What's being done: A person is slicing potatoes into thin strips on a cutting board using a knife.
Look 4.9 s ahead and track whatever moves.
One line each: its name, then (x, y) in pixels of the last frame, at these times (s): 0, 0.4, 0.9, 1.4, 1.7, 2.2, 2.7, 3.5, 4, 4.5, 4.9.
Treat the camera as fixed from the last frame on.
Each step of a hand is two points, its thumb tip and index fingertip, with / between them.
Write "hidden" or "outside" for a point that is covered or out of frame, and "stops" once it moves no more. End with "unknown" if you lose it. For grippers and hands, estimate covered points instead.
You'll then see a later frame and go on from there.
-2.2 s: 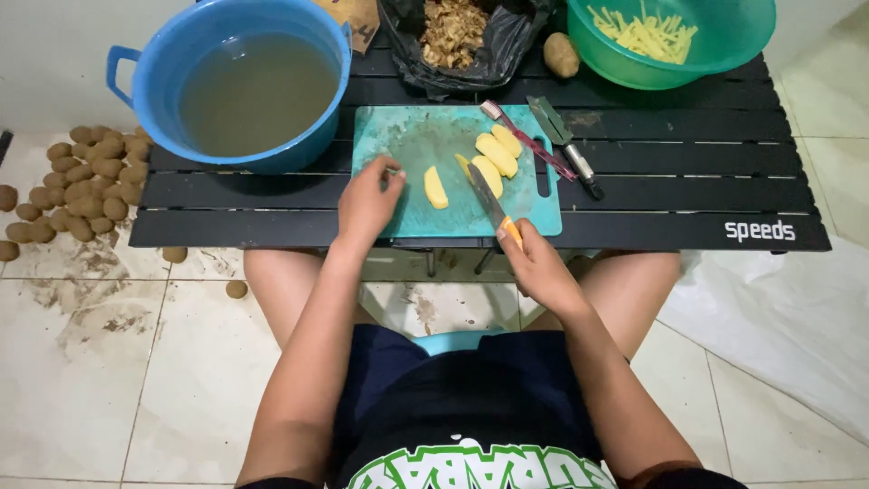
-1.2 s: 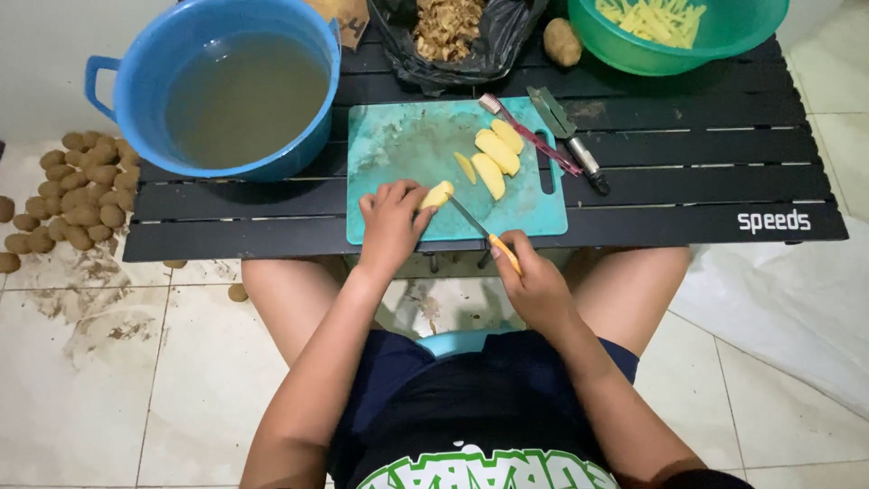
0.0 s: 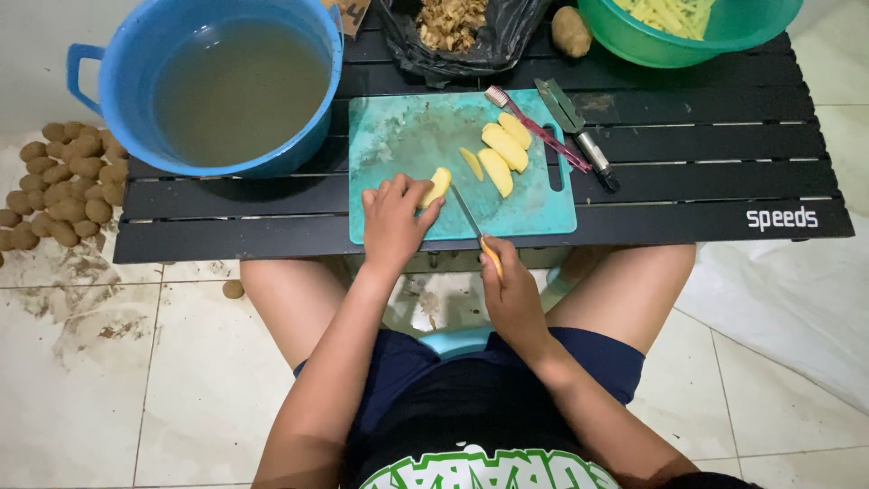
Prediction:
orange-handled knife: (475, 228) (473, 229) (470, 229) (489, 222) (511, 218) (505, 216) (505, 208) (507, 216) (520, 220) (495, 227) (494, 232)
left hand: (442, 203)/(430, 190) (442, 201)/(430, 189) (442, 201)/(432, 188) (438, 196)/(435, 188) (431, 193)/(435, 188) (427, 195)/(438, 190) (424, 196)/(437, 188) (427, 193)/(436, 187) (428, 193)/(433, 190) (433, 204)/(435, 203) (440, 199)/(438, 200)
right hand: (487, 254)/(484, 238) (485, 255)/(480, 241) (477, 260)/(474, 247) (499, 246)/(496, 231) (531, 236)/(519, 216) (526, 231)/(513, 212) (528, 221)/(514, 206) (528, 230)/(521, 210) (532, 242)/(529, 216) (517, 237)/(511, 225) (513, 240)/(506, 228)

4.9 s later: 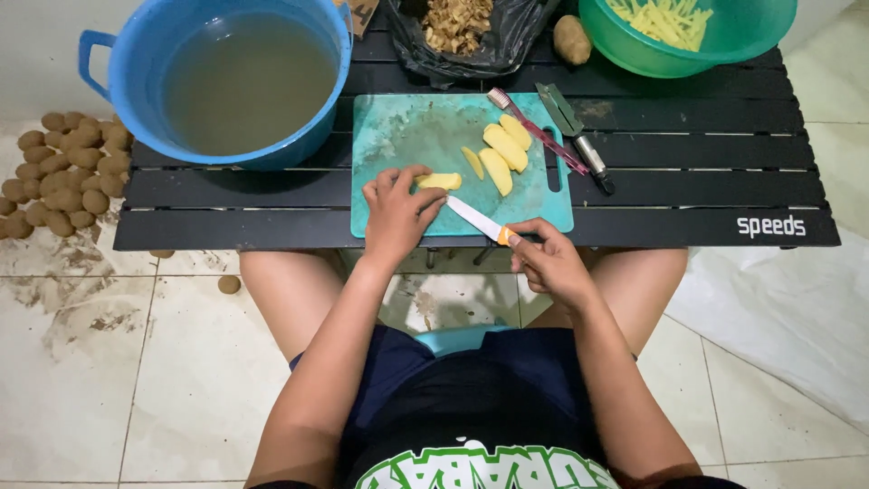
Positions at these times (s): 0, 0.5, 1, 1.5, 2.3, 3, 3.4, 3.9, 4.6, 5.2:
orange-handled knife: (494, 230) (497, 226) (510, 196) (508, 72) (502, 210) (520, 215) (536, 215) stops
thick peeled potato slice: (439, 181) (437, 181) (438, 181) (438, 180) (438, 180) (440, 186) (293, 25) (290, 92) (258, 19) (281, 30)
left hand: (441, 197)/(439, 197) (426, 195)/(445, 197) (416, 190)/(425, 186) (418, 189)/(425, 189) (404, 188)/(411, 174) (439, 203)/(431, 188) (303, 24)/(304, 24) (296, 92)/(287, 94) (276, 21)/(248, 41) (284, 40)/(275, 36)
right hand: (512, 238)/(506, 227) (517, 236)/(511, 226) (533, 210)/(531, 198) (507, 86)/(505, 65) (517, 229)/(509, 212) (537, 238)/(535, 215) (550, 238)/(547, 219) (552, 243)/(548, 224) stops

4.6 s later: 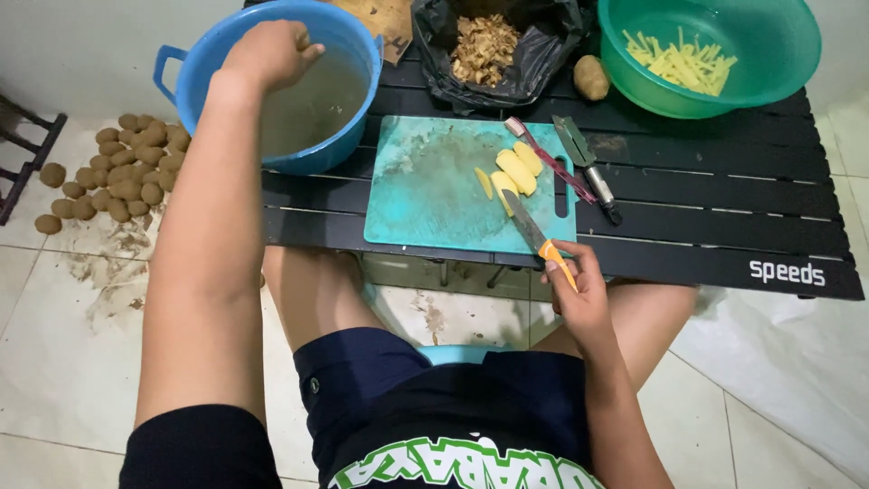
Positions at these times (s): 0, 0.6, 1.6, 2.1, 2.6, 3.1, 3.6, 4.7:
orange-handled knife: (538, 239) (539, 242) (523, 220) (509, 235) (488, 232) (473, 204) (468, 199) (475, 203)
thick peeled potato slice: (304, 45) (322, 55) (440, 191) (453, 200) stops
left hand: (320, 47)/(294, 63) (324, 63)/(317, 59) (413, 165)/(422, 146) (458, 199)/(451, 190) (447, 214)/(439, 200) stops
right hand: (553, 263)/(552, 246) (552, 266)/(551, 249) (536, 243)/(535, 221) (525, 257)/(525, 237) (497, 255)/(494, 236) (483, 222)/(476, 205) (474, 214)/(466, 204) (480, 220)/(475, 203)

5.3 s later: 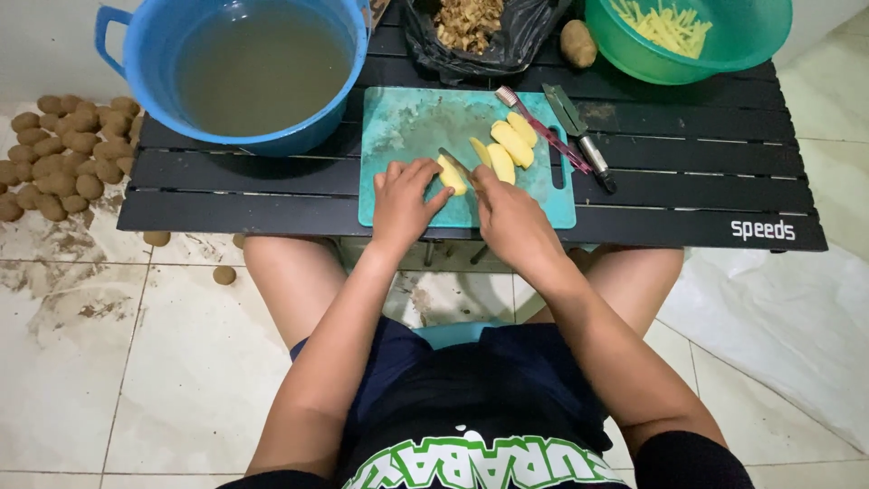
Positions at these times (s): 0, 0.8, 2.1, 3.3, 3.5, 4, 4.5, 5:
orange-handled knife: (474, 178) (471, 176) (472, 181) (475, 185) (471, 186) (491, 217) (528, 203) (494, 206)
left hand: (450, 187)/(440, 174) (450, 189)/(440, 174) (449, 191)/(439, 175) (441, 184)/(440, 182) (442, 185)/(440, 184) (442, 180)/(440, 181) (436, 183)/(436, 184) (434, 178)/(437, 176)
right hand: (484, 195)/(472, 181) (479, 197)/(470, 175) (481, 196)/(470, 187) (484, 204)/(476, 187) (479, 203)/(472, 179) (502, 242)/(495, 212) (547, 215)/(538, 199) (507, 212)/(502, 197)

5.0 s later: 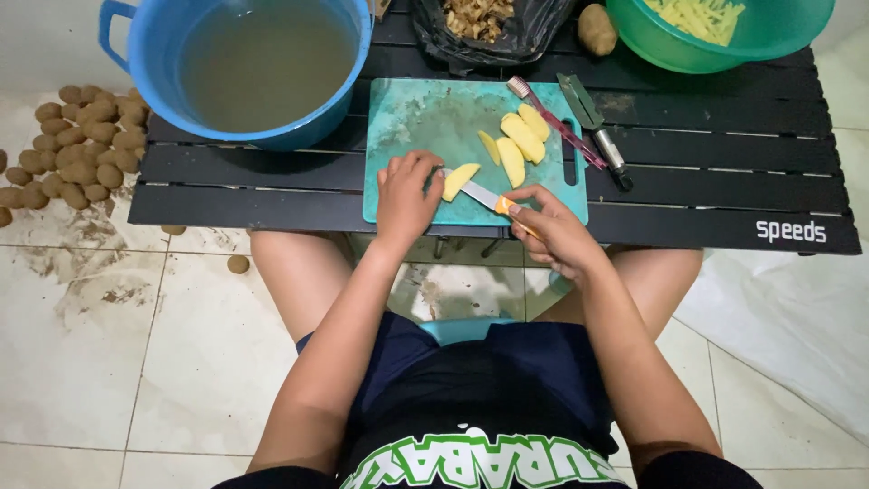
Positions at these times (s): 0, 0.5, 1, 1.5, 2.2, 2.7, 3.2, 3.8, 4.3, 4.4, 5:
orange-handled knife: (498, 204) (524, 187) (662, 151) (686, 140) (694, 144) (696, 149) (695, 146) (682, 151) (558, 178) (523, 195) (505, 218)
thick peeled potato slice: (459, 179) (474, 149) (606, 10) hidden hidden hidden hidden hidden hidden hidden hidden
thin small potato slice: (489, 147) (489, 147) (489, 147) (489, 147) (489, 147) (489, 147) (489, 147) (489, 147) (470, 165) (465, 170) (444, 178)
left hand: (438, 174)/(441, 171) (486, 154)/(472, 147) (622, 6)/(618, 15) (624, 26)/(621, 25) (633, 52)/(633, 35) outside outside (470, 115)/(467, 100) (467, 176)/(470, 154) (459, 178)/(463, 159) (432, 184)/(425, 182)
right hand: (512, 211)/(507, 194) (532, 205)/(528, 181) (661, 181)/(671, 165) (679, 168)/(693, 153) (686, 176)/(699, 160) (687, 179)/(698, 166) (685, 175)/(698, 164) (675, 181)/(691, 168) (569, 204)/(575, 181) (538, 218)/(536, 195) (519, 244)/(515, 225)

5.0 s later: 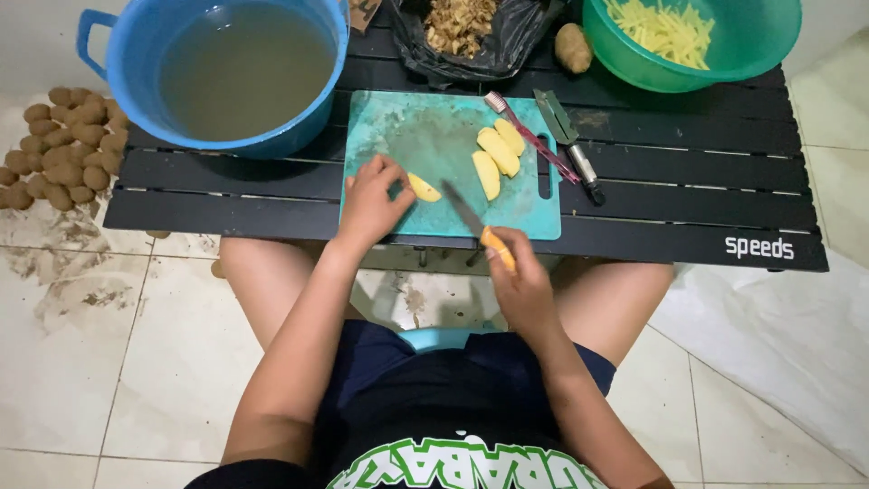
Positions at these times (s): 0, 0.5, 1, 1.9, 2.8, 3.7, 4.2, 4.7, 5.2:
orange-handled knife: (479, 228) (481, 230) (471, 230) (459, 220) (456, 228) (459, 227) (442, 234) (439, 227) (438, 227)
left hand: (412, 193)/(406, 191) (429, 206)/(421, 194) stops
right hand: (493, 253)/(489, 235) (500, 250)/(494, 231) (485, 245)/(478, 232) (474, 234)/(471, 223) (470, 243)/(464, 235) (474, 257)/(469, 238) (453, 262)/(451, 244) (447, 255)/(443, 236) (444, 255)/(440, 239)

